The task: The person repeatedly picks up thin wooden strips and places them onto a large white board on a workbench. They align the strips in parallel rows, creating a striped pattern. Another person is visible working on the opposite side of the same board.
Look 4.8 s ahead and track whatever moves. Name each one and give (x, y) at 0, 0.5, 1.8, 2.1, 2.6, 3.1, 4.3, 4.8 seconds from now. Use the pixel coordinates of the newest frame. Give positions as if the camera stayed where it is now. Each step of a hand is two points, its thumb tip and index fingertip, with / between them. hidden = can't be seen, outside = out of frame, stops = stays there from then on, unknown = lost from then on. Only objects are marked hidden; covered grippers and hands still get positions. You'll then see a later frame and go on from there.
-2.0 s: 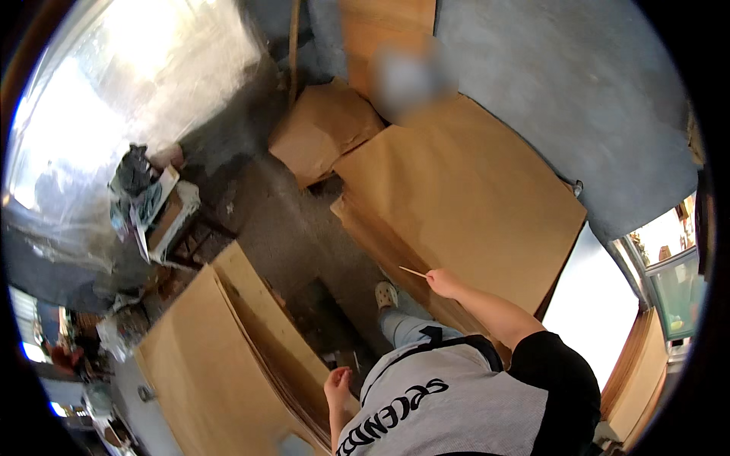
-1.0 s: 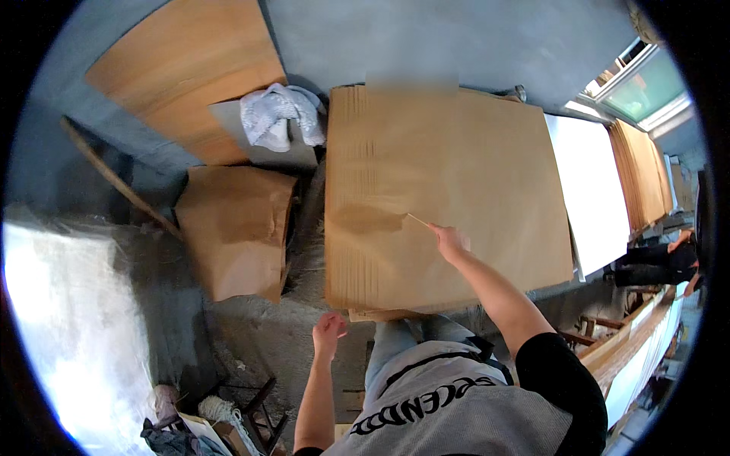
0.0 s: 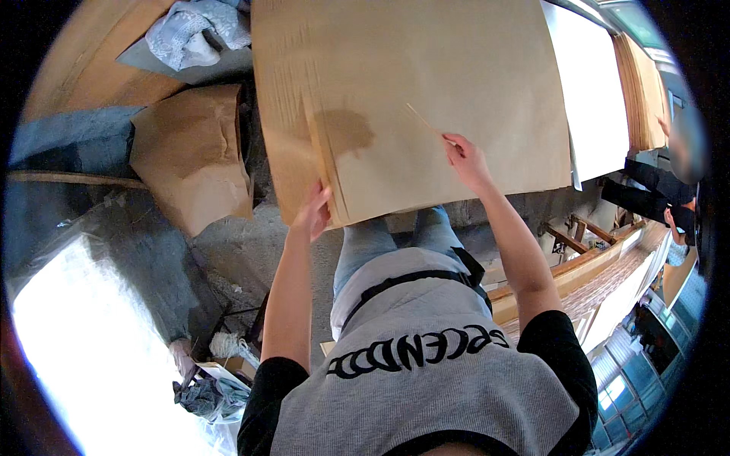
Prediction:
thin wooden stick: (436, 132) (475, 196) (518, 176) (558, 184) (576, 193) hidden (371, 195) (530, 186)
bunch of brown paper sheets: (428, 97) (432, 98) (433, 82) (441, 90) (447, 92) (446, 87) (327, 205) (434, 199)
large white paper sheet: hidden hidden hidden hidden (562, 150) (581, 101) (433, 78) (436, 93)
left hand: (328, 190)/(332, 177) (391, 187)/(396, 190) (367, 203)/(375, 206) (367, 199)/(375, 206) (360, 199)/(363, 205) (360, 203)/(364, 207) (393, 208)/(395, 202) (393, 210)/(397, 212)
right hand: (446, 151)/(443, 144) (469, 217)/(466, 218) (510, 176)/(510, 189) (552, 181)/(547, 187) (571, 191)/(571, 191) (583, 182)/(582, 183) (378, 204)/(382, 198) (528, 165)/(523, 167)

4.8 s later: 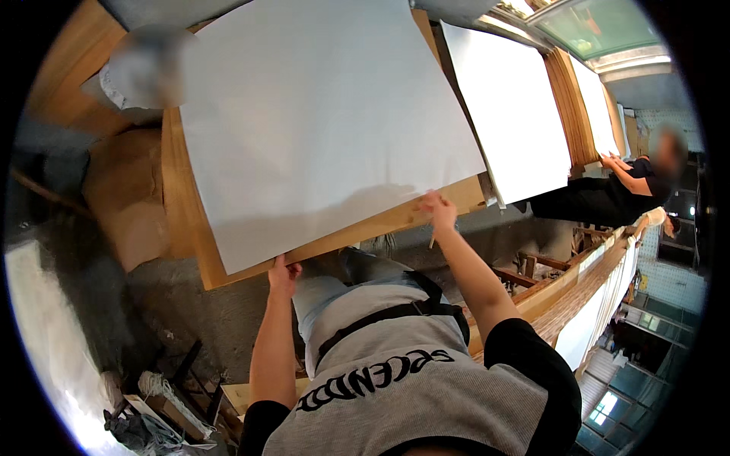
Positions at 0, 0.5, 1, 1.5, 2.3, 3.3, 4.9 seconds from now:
thin wooden stick: (435, 217) (454, 218) (471, 219) (473, 225) (446, 230) (425, 221) hidden
bunch of brown paper sheets: (331, 242) (338, 235) (202, 213) (203, 214) (178, 182) outside (634, 364)
large white paper sheet: (325, 131) (316, 123) (322, 151) (326, 157) (332, 154) (360, 120) hidden
left hand: (281, 250)/(288, 254) (280, 254)/(282, 259) (247, 262)/(259, 264) (246, 261)/(256, 265) (247, 262)/(258, 265) (245, 176)/(251, 167) unknown
right hand: (429, 194)/(426, 197) (456, 172)/(453, 176) (474, 193)/(473, 201) (473, 199)/(472, 204) (438, 225)/(431, 233) (411, 213)/(406, 228) outside

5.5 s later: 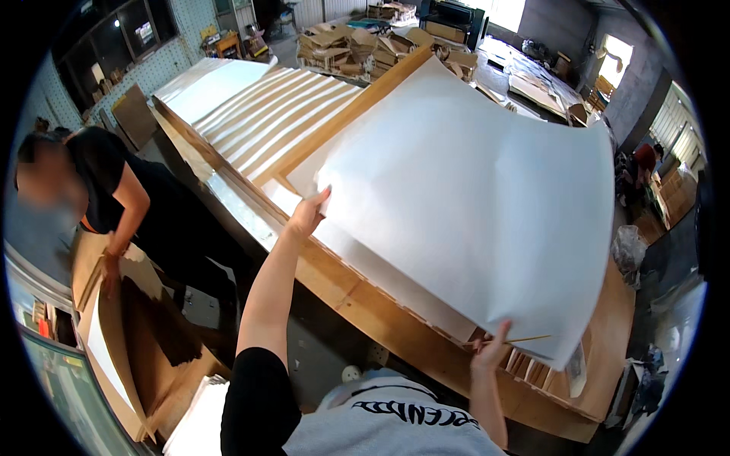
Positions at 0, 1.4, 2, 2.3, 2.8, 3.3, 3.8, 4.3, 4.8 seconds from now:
thin wooden stick: (511, 341) (461, 349) (454, 345) (462, 347) (465, 349) (463, 347) (455, 349) (467, 345) (456, 347)
bunch of brown paper sheets: (348, 114) (334, 150) (331, 148) (329, 154) (329, 157) (327, 157) (337, 170) (325, 150) (330, 148)
large white paper sheet: (468, 205) (433, 224) (433, 218) (427, 224) (427, 230) (427, 226) (433, 232) (423, 237) (420, 244)
left hand: (328, 190)/(333, 188) (298, 210)/(301, 211) (294, 212)/(295, 216) (285, 210)/(287, 216) (286, 213)/(287, 219) (285, 212)/(286, 218) (281, 211)/(280, 219) (309, 239)/(310, 233) (309, 240)/(309, 235)
right hand: (509, 323)/(500, 321) (469, 330)/(467, 328) (465, 326)/(467, 326) (468, 327)/(470, 328) (472, 328)/(473, 329) (469, 325)/(470, 327) (465, 326)/(468, 329) (459, 326)/(463, 331) (454, 328)/(453, 338)

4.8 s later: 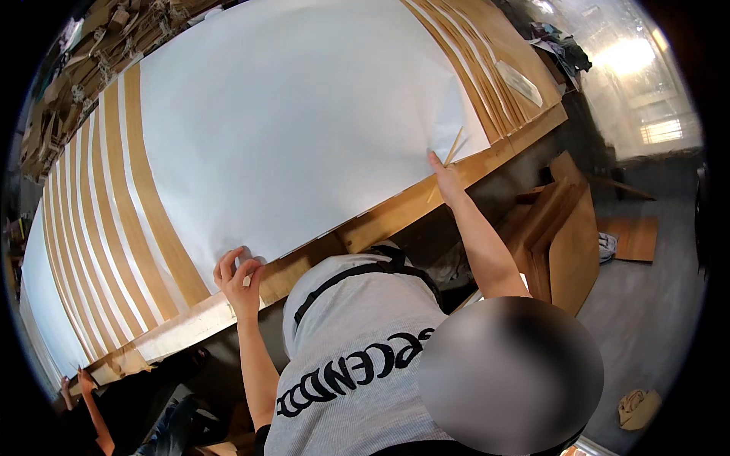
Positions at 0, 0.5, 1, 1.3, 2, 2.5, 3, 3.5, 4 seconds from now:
thin wooden stick: (447, 163) (460, 180) (462, 199) (486, 182) hidden hidden (546, 196) (577, 209) (588, 230)
bunch of brown paper sheets: (151, 194) (142, 186) (150, 181) (152, 176) (161, 176) hidden hidden hidden hidden
large white paper sheet: (302, 131) (304, 117) (299, 113) (296, 100) (279, 80) (279, 80) hidden hidden hidden
left hand: (260, 269)/(256, 268) (257, 269)/(254, 268) (257, 275)/(253, 273) (256, 272)/(252, 270) (420, 227)/(410, 227) (452, 171)/(446, 179) (506, 142)/(501, 147) (552, 142)/(549, 143) (580, 172)/(578, 172)
right hand: (432, 154)/(433, 159) (454, 165)/(444, 170) (464, 201)/(460, 202) (484, 189)/(481, 189) (499, 237)/(494, 240) (504, 226)/(500, 229) (549, 199)/(544, 200) (577, 211)/(576, 210) (589, 228)/(587, 228)

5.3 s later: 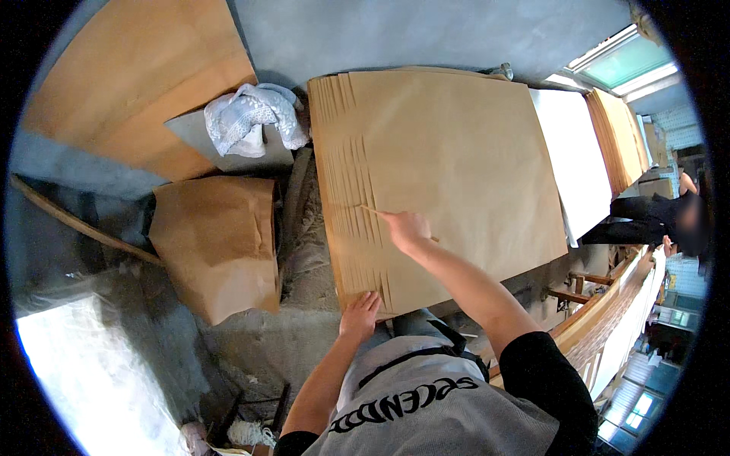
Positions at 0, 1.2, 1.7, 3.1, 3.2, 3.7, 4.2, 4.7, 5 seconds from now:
thin wooden stick: (397, 221) (433, 242) (442, 265) (500, 283) (514, 290) (519, 282) (539, 256) (536, 253) (530, 260)
bunch of brown paper sheets: (451, 182) (451, 182) (451, 182) (467, 203) (477, 203) (459, 194) (452, 200) (442, 197) (456, 204)
left hand: (375, 314)/(379, 296) (379, 323)/(384, 302) (378, 321)/(382, 300) (434, 279)/(434, 281) (432, 278)/(433, 280) (427, 316)/(423, 314) (429, 284)/(431, 286) (430, 274)/(432, 278) (419, 277)/(422, 280)
right hand: (402, 223)/(390, 215) (432, 247)/(422, 240) (443, 264)/(432, 257) (492, 288)/(488, 295) (507, 275)/(504, 284) (519, 281)/(518, 280) (532, 245)/(533, 252) (529, 244)/(529, 249) (526, 245)/(525, 251)

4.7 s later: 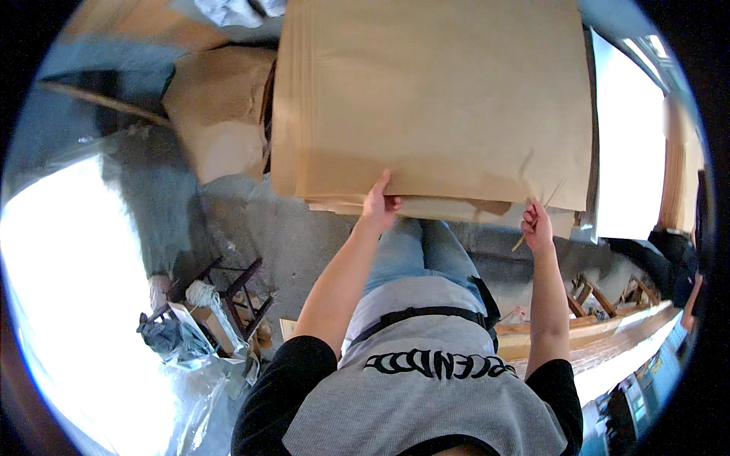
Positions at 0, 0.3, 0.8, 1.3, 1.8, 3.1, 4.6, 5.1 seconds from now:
thin wooden stick: (538, 213) (529, 219) (566, 245) (586, 242) (614, 245) (389, 219) (573, 237) (565, 231)
bunch of brown paper sheets: (433, 91) (456, 106) (487, 109) (491, 104) (481, 95) (339, 142) (327, 141) (325, 141)
large white paper sheet: (630, 142) (630, 142) (630, 142) (622, 157) (631, 140) (494, 117) (470, 121) (473, 124)
left hand: (384, 173)/(389, 180) (373, 173)/(379, 179) (372, 200)/(375, 207) (364, 208)/(367, 213) (383, 213)/(385, 219) (394, 219)/(403, 216) (373, 224)/(383, 225) (370, 218)/(373, 223)
right hand: (534, 198)/(532, 204) (531, 198)/(527, 205) (562, 236)/(555, 237) (581, 235)/(579, 236) (627, 233)/(623, 231) (389, 230)/(392, 221) (571, 223)/(569, 226) (563, 224)/(558, 224)

